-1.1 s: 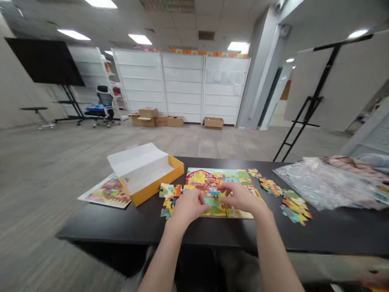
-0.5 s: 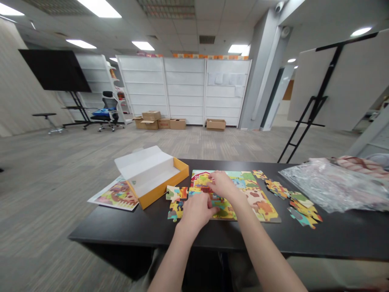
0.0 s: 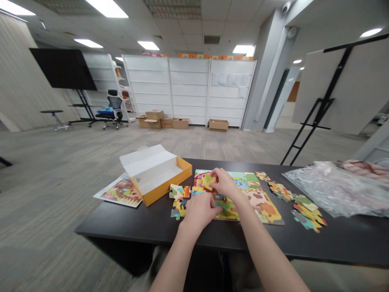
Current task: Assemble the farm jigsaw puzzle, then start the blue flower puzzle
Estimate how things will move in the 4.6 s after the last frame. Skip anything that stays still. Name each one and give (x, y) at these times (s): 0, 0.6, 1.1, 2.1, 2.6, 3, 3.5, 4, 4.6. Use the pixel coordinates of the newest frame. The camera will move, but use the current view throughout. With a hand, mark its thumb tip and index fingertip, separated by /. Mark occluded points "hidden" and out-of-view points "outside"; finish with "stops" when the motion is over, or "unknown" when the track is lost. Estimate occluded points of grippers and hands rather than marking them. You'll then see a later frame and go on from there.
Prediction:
yellow-green puzzle piece: (208, 181) (237, 198) (234, 199) (232, 198) (231, 197) (231, 198) (232, 197) (232, 198) hidden
yellow puzzle piece with dark blue patch: (179, 208) (179, 208) (179, 208) (179, 208) (179, 208) (179, 208) (179, 208) (177, 212) (217, 199)
left hand: (219, 209)/(213, 208) (217, 208)/(211, 209) (216, 208)/(210, 209) (216, 209)/(210, 208) (210, 197)/(207, 202) (176, 204)/(172, 203) (173, 220)/(174, 201) (172, 222)/(171, 207) (213, 196)/(214, 196)
right hand: (211, 184)/(211, 177) (241, 201)/(243, 201) (243, 206)/(240, 205) (234, 209)/(238, 203) (233, 206)/(236, 202) (235, 199)/(236, 198) (236, 199)/(237, 199) (237, 199)/(237, 199) (223, 199)/(220, 193)

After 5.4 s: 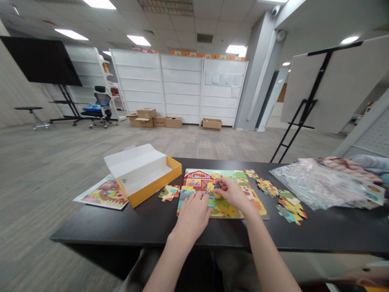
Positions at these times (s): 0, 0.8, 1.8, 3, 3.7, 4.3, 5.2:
yellow puzzle piece with dark blue patch: (216, 189) (225, 191) (244, 186) (243, 186) (242, 186) (215, 186) (212, 190)
left hand: (210, 209)/(210, 200) (213, 209)/(215, 202) (212, 208)/(215, 202) (212, 209)/(215, 202) (212, 209)/(214, 202) (213, 209)/(215, 203) (162, 194)/(156, 189)
right hand: (215, 190)/(214, 185) (227, 185)/(224, 184) (241, 185)/(242, 184) (239, 186)/(241, 185) (240, 183)/(242, 181) (217, 182)/(217, 178) (236, 174)/(236, 172)

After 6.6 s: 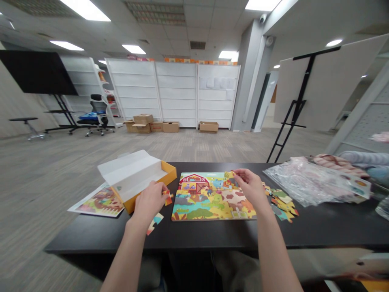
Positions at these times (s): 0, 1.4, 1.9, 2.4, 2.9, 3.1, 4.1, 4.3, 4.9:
orange and red puzzle piece: (168, 197) (232, 197) hidden hidden hidden hidden hidden hidden hidden
left hand: (166, 194)/(165, 192) (228, 214)/(228, 205) (237, 219)/(237, 208) (239, 218)/(237, 212) (239, 218)/(237, 213) (238, 218)/(237, 212) (236, 220)/(235, 209) stops
right hand: (234, 175)/(233, 174) (237, 198)/(240, 198) (237, 200)/(240, 202) (249, 206)/(246, 203) (249, 206)/(246, 202) (248, 207)/(246, 203) (260, 199)/(256, 200) (272, 196)/(266, 196) (258, 184)/(260, 180)

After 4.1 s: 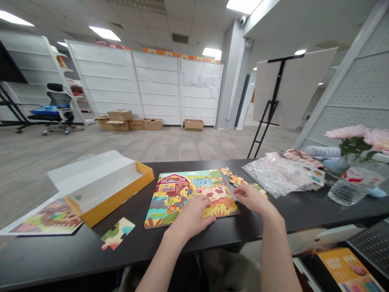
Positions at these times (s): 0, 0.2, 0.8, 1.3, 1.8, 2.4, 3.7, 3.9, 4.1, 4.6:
orange and yellow puzzle piece: (237, 181) (237, 181) (237, 181) (233, 177) (194, 189) (199, 193) (213, 196) (213, 196) (218, 181) (228, 195)
left hand: (215, 219)/(214, 208) (214, 217)/(213, 208) (213, 217)/(213, 209) (205, 203)/(207, 195) (190, 193)/(188, 191) (185, 201)/(188, 190) (208, 218)/(210, 209) stops
right hand: (238, 195)/(235, 196) (249, 191)/(244, 191) (237, 181)/(240, 177) (234, 174)/(237, 171) (194, 185)/(195, 178) (204, 185)/(204, 183) (216, 192)/(213, 186) (215, 192)/(213, 186) (220, 181)/(221, 174) (226, 190)/(225, 185)

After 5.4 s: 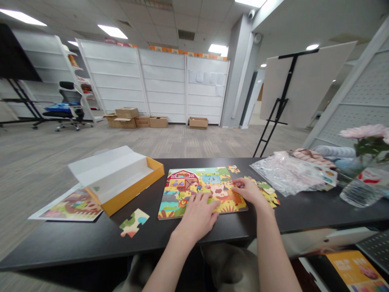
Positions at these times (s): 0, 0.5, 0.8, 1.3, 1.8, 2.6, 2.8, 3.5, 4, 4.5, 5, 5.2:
orange and yellow puzzle piece: (236, 192) (237, 193) (236, 193) (235, 193) (236, 184) (236, 168) (239, 168) (249, 168) (241, 169) stops
brown and gray puzzle piece: (184, 195) (184, 195) (184, 195) (184, 195) (184, 195) (185, 194) (188, 193) (224, 184) (221, 185) (223, 185) (230, 184) (231, 184)
left hand: (217, 213)/(220, 205) (218, 213)/(220, 205) (217, 212)/(220, 205) (217, 212)/(219, 204) (218, 212)/(220, 205) (184, 204)/(186, 191) (182, 196)/(182, 191) (219, 183)/(217, 182) (218, 188)/(217, 185) (217, 181)/(217, 181) (228, 181)/(230, 181) (226, 184)/(229, 184)
right hand: (233, 188)/(233, 184) (236, 184)/(234, 185) (236, 183)/(233, 185) (232, 183)/(235, 184) (236, 177)/(239, 174) (242, 167)/(243, 164) (245, 167)/(246, 164) (255, 167)/(255, 164) (247, 168)/(247, 165) (248, 168)/(248, 166) stops

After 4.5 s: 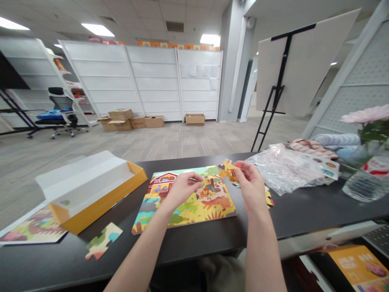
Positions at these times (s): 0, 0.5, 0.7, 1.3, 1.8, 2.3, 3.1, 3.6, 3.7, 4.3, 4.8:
orange and yellow puzzle piece: (228, 170) (233, 169) (230, 169) (226, 171) (228, 172) (228, 173) (228, 174) (231, 171) (231, 171) (193, 184) (199, 178)
brown and gray puzzle piece: (208, 188) (218, 186) (219, 186) (220, 188) (221, 188) (223, 188) (222, 188) (219, 186) (217, 186) hidden hidden
left hand: (202, 184)/(202, 183) (216, 183)/(218, 182) (214, 186)/(218, 186) (221, 193)/(216, 193) (224, 195)/(219, 190) (225, 194)/(223, 188) (223, 195)/(224, 189) (219, 189)/(223, 185) (209, 174)/(213, 172) (125, 179)/(130, 177) (99, 250)/(102, 235)
right hand: (234, 168)/(236, 165) (239, 167)/(241, 163) (236, 167)/(238, 164) (232, 169)/(234, 165) (234, 169)/(236, 166) (234, 170)/(234, 167) (234, 170)/(234, 167) (239, 168)/(239, 165) (239, 167)/(239, 164) (193, 181)/(197, 178) (200, 174)/(207, 172)

